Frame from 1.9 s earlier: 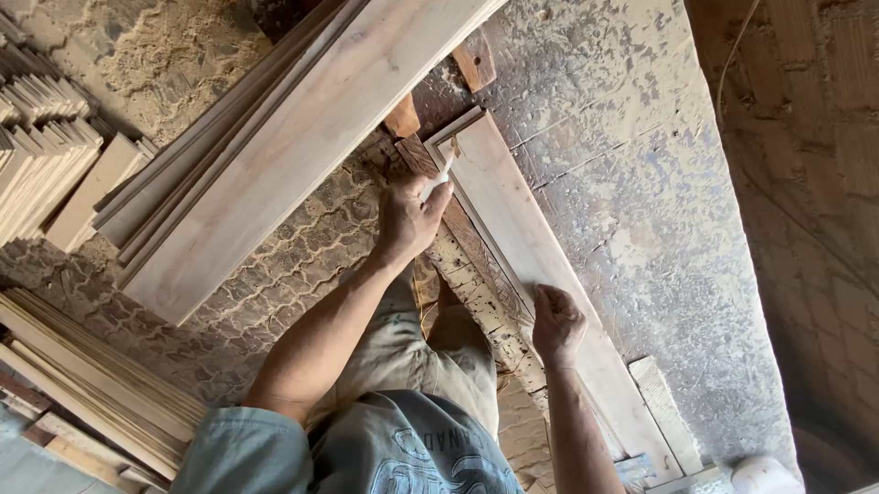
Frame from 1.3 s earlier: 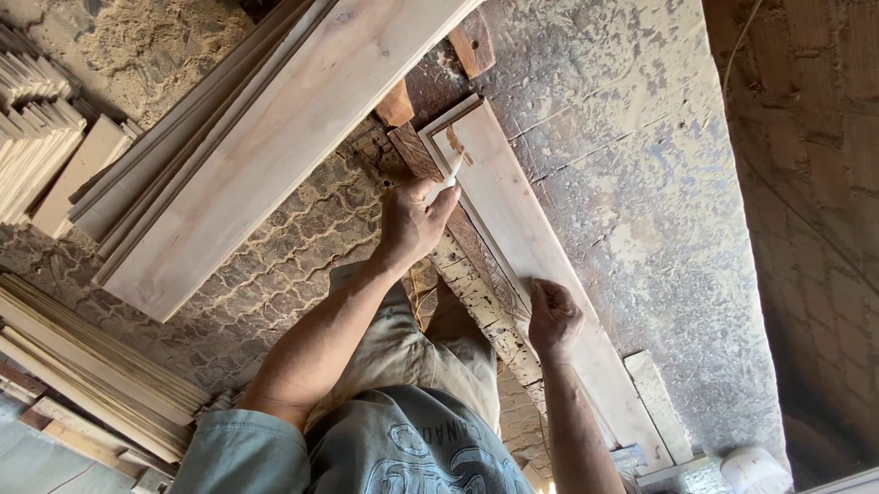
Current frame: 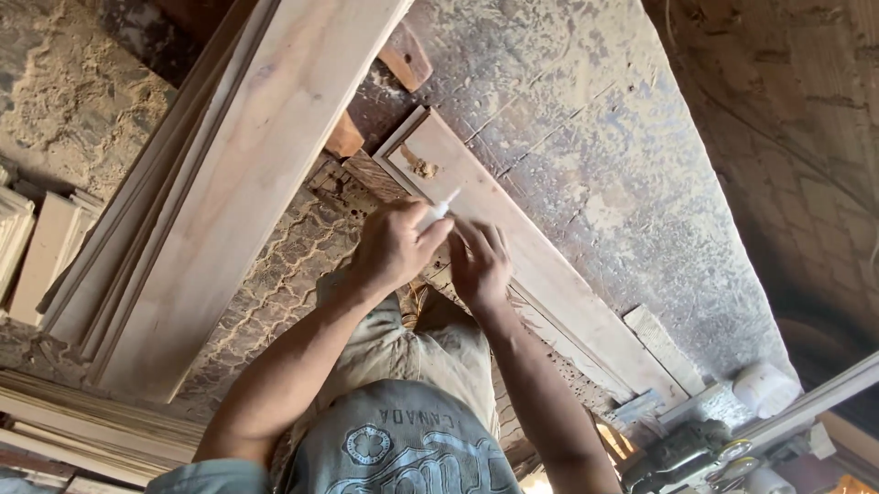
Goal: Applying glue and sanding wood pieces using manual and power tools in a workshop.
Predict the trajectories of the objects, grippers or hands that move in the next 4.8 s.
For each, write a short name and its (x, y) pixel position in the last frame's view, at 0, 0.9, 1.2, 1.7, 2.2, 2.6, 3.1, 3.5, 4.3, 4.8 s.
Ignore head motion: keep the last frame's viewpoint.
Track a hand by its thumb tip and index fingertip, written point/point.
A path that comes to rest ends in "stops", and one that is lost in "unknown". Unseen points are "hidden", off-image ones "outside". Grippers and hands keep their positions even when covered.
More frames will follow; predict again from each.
small white glue bottle: (431, 217) (454, 227) (517, 310) (442, 254) (372, 168) (390, 152) (384, 147) (391, 151) (362, 193) (382, 188)
blue-grey sandpaper piece: (637, 409) (708, 440) (663, 416) (660, 408) (498, 225) (436, 173) (442, 145) (443, 132) (479, 190) (520, 221)
left hand: (439, 216)/(433, 221) (457, 227)/(451, 229) (519, 311)/(512, 312) (453, 259)/(440, 261) (379, 176)/(375, 163) (388, 164)/(392, 145) (376, 164)/(362, 126) (379, 166)/(363, 124) (370, 202)/(361, 182) (398, 186)/(389, 189)
right hand: (452, 229)/(453, 221) (646, 420)/(650, 417) (612, 398)/(641, 398) (633, 394)/(644, 401) (472, 236)/(484, 207) (427, 209)/(414, 186) (429, 196)/(413, 173) (425, 185)/(404, 164) (457, 231)/(438, 206) (495, 257)/(495, 231)

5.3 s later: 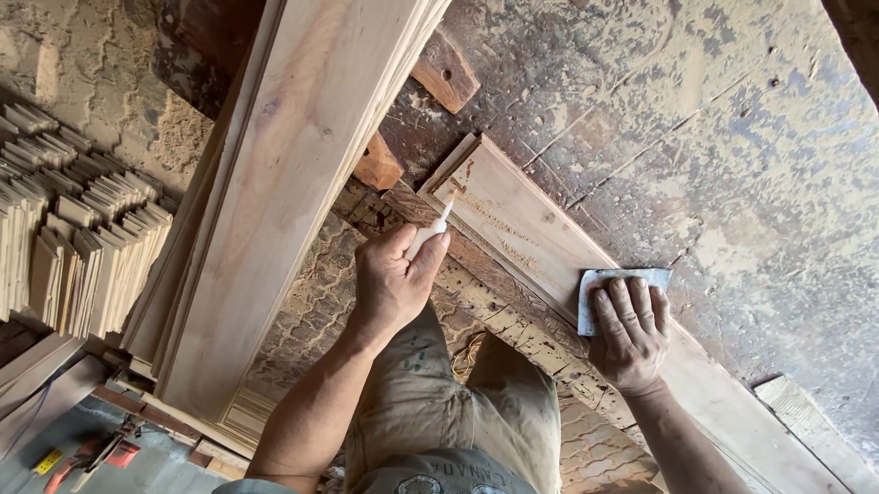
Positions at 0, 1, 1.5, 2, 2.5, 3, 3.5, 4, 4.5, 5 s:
small white glue bottle: (427, 237) (461, 251) (519, 259) (415, 199) (412, 187) (385, 344) (355, 333) (357, 282) (366, 269) (443, 226)
blue-grey sandpaper piece: (621, 298) (615, 296) (607, 296) (524, 253) (509, 218) (611, 298) (513, 234) (473, 159) (459, 161) (508, 348)
left hand: (439, 236)/(432, 256) (472, 250)/(464, 266) (530, 262)/(522, 264) (410, 205)/(418, 191) (420, 207)/(392, 174) (392, 348)/(377, 342) (366, 337)/(360, 322) (375, 287)/(369, 261) (385, 270)/(378, 256) (459, 232)/(434, 246)
right hand: (591, 324)/(593, 290) (603, 317)/(595, 289) (603, 320)/(597, 291) (502, 280)/(493, 250) (475, 245)/(462, 214) (588, 334)/(586, 300) (485, 262)/(479, 224) (442, 191)/(430, 152) (431, 200)/(427, 174) (523, 394)/(519, 375)

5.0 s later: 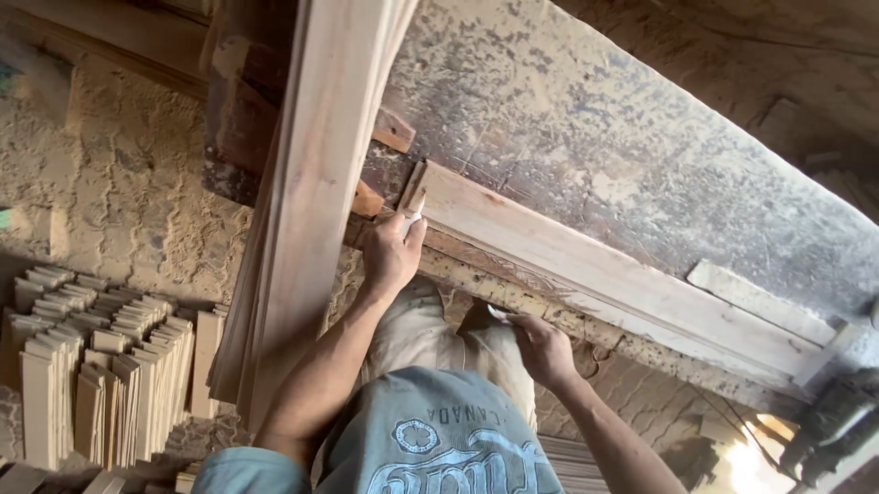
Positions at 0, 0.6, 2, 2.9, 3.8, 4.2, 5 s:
small white glue bottle: (412, 220) (431, 238) outside stops
blue-grey sandpaper piece: (500, 316) (562, 366) outside outside outside outside hidden
angle grinder with yellow sanding pad: (831, 419) (831, 419) (814, 488) (804, 458) (694, 358) (787, 391) (796, 398)
left hand: (424, 222)/(412, 237) (431, 233)/(415, 244) outside outside (663, 407)/(658, 435) (729, 429)/(705, 436) (753, 435)/(713, 427)
right hand: (512, 330)/(505, 318) (598, 397)/(594, 393) outside/(774, 476) (774, 442)/(756, 408) (681, 379)/(669, 352) (766, 399)/(756, 379) (754, 389)/(747, 373)

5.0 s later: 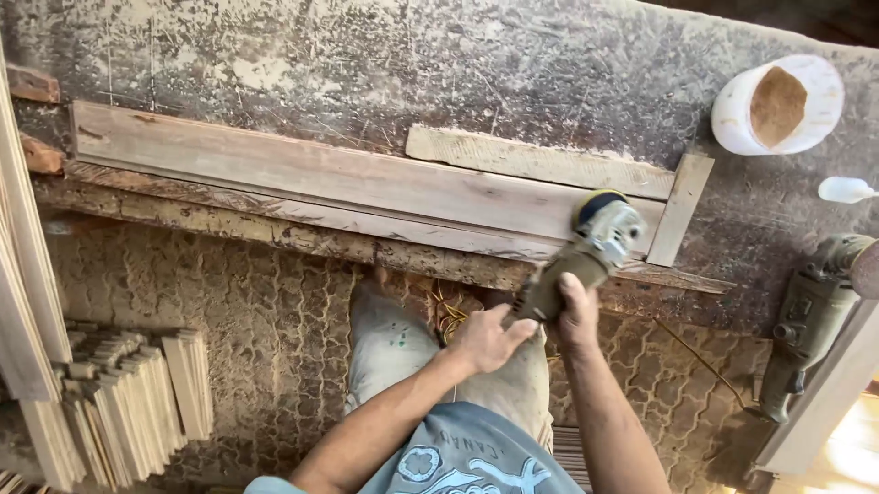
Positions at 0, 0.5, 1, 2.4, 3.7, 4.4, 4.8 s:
angle grinder with yellow sanding pad: (577, 261) (229, 206) (128, 182) (62, 178) (286, 228) (261, 222) (584, 272)
left hand: (532, 326)/(512, 332) (238, 280)/(253, 302) (131, 261)/(161, 277) (73, 256)/(115, 282) (265, 299)/(269, 327) (261, 297)/(289, 337) (561, 350)/(535, 345)
right hand: (562, 271)/(565, 256) (165, 226)/(184, 216) (61, 207)/(89, 198) (14, 213)/(50, 195) (250, 252)/(278, 240) (229, 254)/(247, 235) (565, 284)/(564, 270)

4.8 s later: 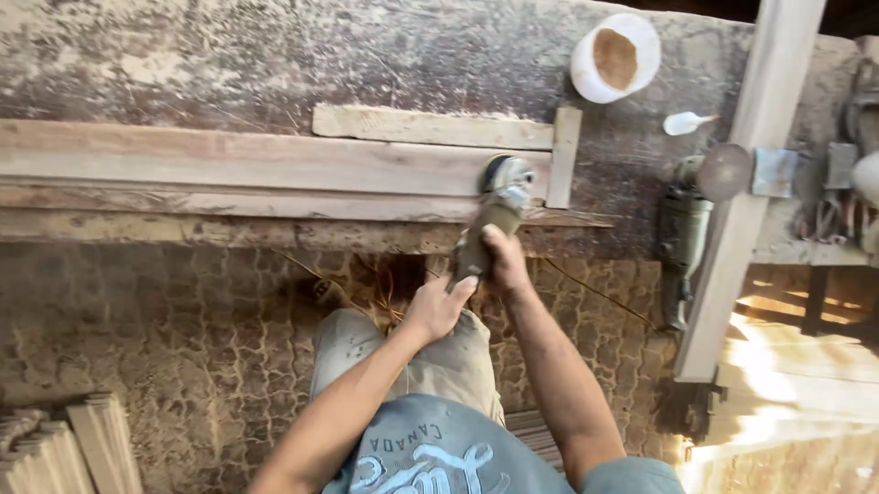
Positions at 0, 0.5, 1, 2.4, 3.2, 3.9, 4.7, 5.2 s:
small white glue bottle: (683, 123) (683, 123) (683, 123) (581, 172) (314, 146) (376, 186) (346, 186) (366, 188)
angle grinder with yellow sanding pad: (492, 220) (559, 311) (588, 273) (630, 212) stops
long pale grooved wooden plank: (254, 162) (254, 162) (254, 162) (254, 162) (253, 171) (273, 161) (264, 167) (271, 155)
left hand: (480, 286)/(461, 297) (509, 389)/(498, 368) (494, 381)/(489, 367) (612, 135)/(600, 118) (303, 106)/(288, 123) (360, 144)/(344, 153) (339, 132)/(324, 146) (338, 123)/(323, 137)
right hand: (478, 235)/(477, 226) (534, 330)/(551, 310) (555, 293)/(592, 276) (621, 116)/(620, 101) (435, 168)/(446, 160) (601, 35)/(601, 36) (500, 88)/(500, 81) (390, 131)/(383, 127)

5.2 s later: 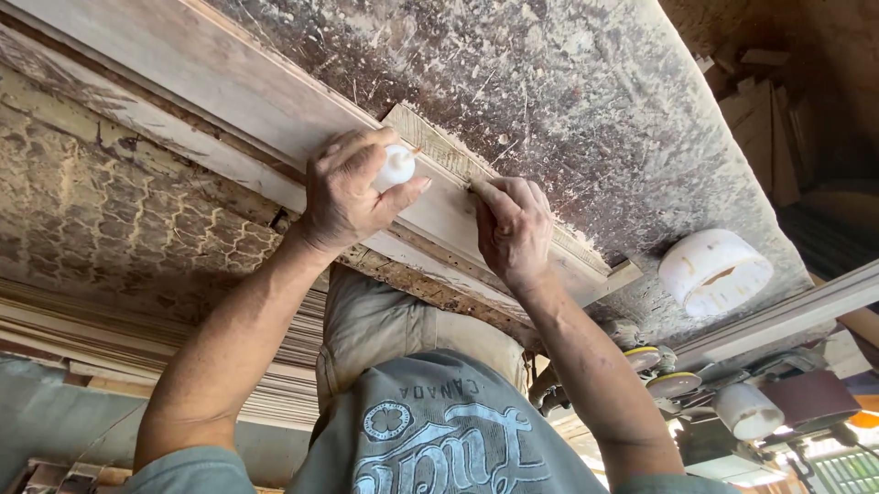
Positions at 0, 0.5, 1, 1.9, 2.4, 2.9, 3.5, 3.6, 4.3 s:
small white glue bottle: (394, 165) (391, 165) (389, 166) (393, 160) (396, 163) (412, 188) (431, 192) stops
long pale grooved wooden plank: (302, 123) (314, 116) (377, 183) (314, 122) (315, 103) (368, 106) (393, 117) (396, 117) (401, 117)
left hand: (424, 179)/(392, 167) (418, 176)/(390, 166) (421, 173)/(400, 144) (425, 167)/(396, 155) (423, 173)/(394, 163) (418, 199)/(398, 198) (422, 199)/(403, 204) stops
right hand: (473, 192)/(470, 183) (559, 258)/(569, 244) (713, 269)/(714, 277) (466, 184)/(468, 179) (466, 206)/(468, 186) (467, 230)/(490, 194) (477, 235)/(501, 205) stops

